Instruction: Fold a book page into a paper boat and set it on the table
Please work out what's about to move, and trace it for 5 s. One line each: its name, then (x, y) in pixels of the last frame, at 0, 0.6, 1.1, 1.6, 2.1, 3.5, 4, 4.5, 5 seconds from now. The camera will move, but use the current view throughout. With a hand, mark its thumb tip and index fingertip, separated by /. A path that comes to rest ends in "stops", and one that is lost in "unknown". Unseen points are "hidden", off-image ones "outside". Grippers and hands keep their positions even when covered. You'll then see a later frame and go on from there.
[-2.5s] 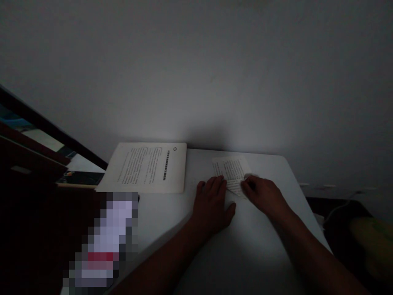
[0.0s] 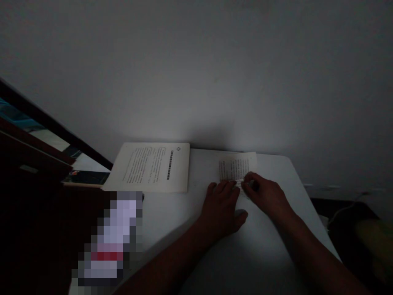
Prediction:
folded printed book page: (238, 172) (238, 173) (238, 173) (238, 173) (239, 172) (236, 174) (237, 173) (241, 181) (237, 195)
left hand: (246, 214)/(242, 190) (246, 215)/(242, 191) (243, 213)/(240, 189) (240, 213)/(240, 196) (240, 215)/(239, 190) (239, 213)/(237, 191) (229, 191)/(222, 178) (220, 184)/(211, 169) (214, 184)/(217, 179)
right hand: (244, 183)/(245, 182) (244, 188)/(245, 182) (243, 190)/(245, 183) (241, 190)/(245, 182) (241, 191)/(247, 184) (240, 191)/(238, 181) (243, 186)/(244, 173) (257, 176)/(265, 161) (256, 191)/(253, 191)

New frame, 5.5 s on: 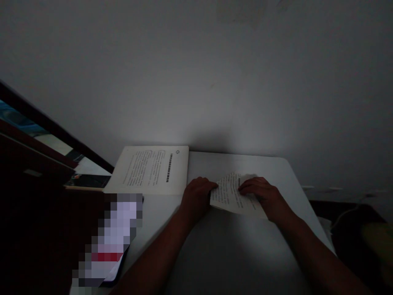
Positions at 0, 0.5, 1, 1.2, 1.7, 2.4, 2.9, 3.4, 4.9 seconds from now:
folded printed book page: (236, 195) (236, 185) (234, 182) (234, 182) (233, 180) (232, 182) (232, 182) (227, 183) (232, 179)
left hand: (213, 194)/(216, 189) (216, 192)/(211, 192) (217, 189)/(210, 189) (218, 189)/(211, 189) (222, 193)/(213, 192) (224, 195)/(214, 193) (224, 195)/(214, 194) (221, 198)/(211, 200) (219, 191)/(218, 186)
right hand: (245, 199)/(241, 196) (242, 194)/(241, 187) (240, 190)/(240, 185) (240, 190)/(241, 186) (230, 191)/(253, 165) (237, 193)/(252, 168) (257, 186)/(256, 168) (234, 194)/(234, 194) (239, 191)/(239, 177)

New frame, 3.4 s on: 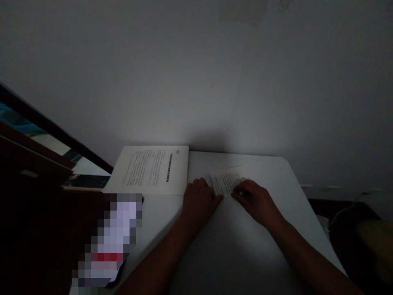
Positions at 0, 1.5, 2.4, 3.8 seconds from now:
left hand: (221, 197)/(211, 199) (220, 190)/(218, 185) (216, 189)/(223, 181) (217, 187)/(217, 186)
right hand: (235, 193)/(235, 193) (239, 190)/(239, 176) (239, 204)/(234, 193) (237, 199)/(231, 194)

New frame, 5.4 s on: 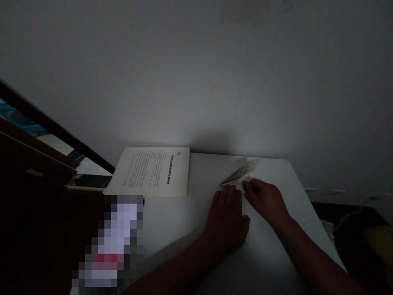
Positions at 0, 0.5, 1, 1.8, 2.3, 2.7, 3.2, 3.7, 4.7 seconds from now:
left hand: (248, 219)/(242, 192) (249, 219)/(238, 191) (250, 221)/(238, 193) (248, 222)/(237, 192) (242, 216)/(229, 189) (239, 211)/(228, 188) (238, 209)/(229, 189) (238, 209)/(229, 188) (238, 210)/(234, 190)

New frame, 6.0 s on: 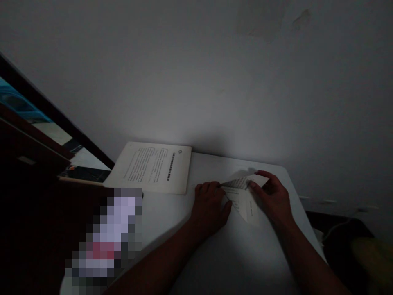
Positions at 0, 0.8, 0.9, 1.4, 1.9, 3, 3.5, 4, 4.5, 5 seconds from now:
folded printed book page: (244, 197) (244, 203) (243, 203) (235, 202) (233, 203) (234, 216) (230, 225) (231, 233) (234, 211) (228, 196)
left hand: (230, 203)/(226, 195) (233, 208)/(226, 192) (233, 210)/(226, 191) (223, 202)/(226, 190) (215, 199)/(225, 190) (226, 197)/(225, 189) (229, 201)/(230, 202) (231, 206)/(232, 207) (226, 200)/(227, 203) (205, 178)/(205, 179)
right hand: (251, 184)/(258, 172) (252, 186)/(259, 180) (251, 186)/(256, 179) (246, 191)/(246, 186) (240, 199)/(237, 190) (241, 204)/(242, 197) (236, 205)/(232, 201) (236, 207)/(234, 210) (248, 196)/(251, 204) (248, 189)/(249, 198)

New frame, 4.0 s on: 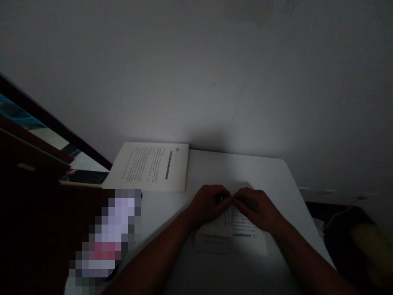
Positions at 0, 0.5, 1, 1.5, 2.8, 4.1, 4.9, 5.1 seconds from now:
folded printed book page: (232, 228) (233, 206) (227, 191) (260, 196) (240, 168) (242, 169) (240, 167) (238, 163)
left hand: (231, 201)/(232, 202) (225, 195)/(226, 198) (202, 174)/(203, 175) (230, 197)/(227, 203) (234, 195)/(232, 205) (235, 196)/(230, 206) (231, 193)/(227, 204) (222, 185)/(220, 195)
right hand: (235, 201)/(233, 205) (247, 190)/(250, 198) (247, 184)/(249, 193) (269, 178)/(262, 177) (235, 195)/(240, 199) (247, 182)/(253, 191) (263, 174)/(266, 185) (263, 177)/(268, 186)

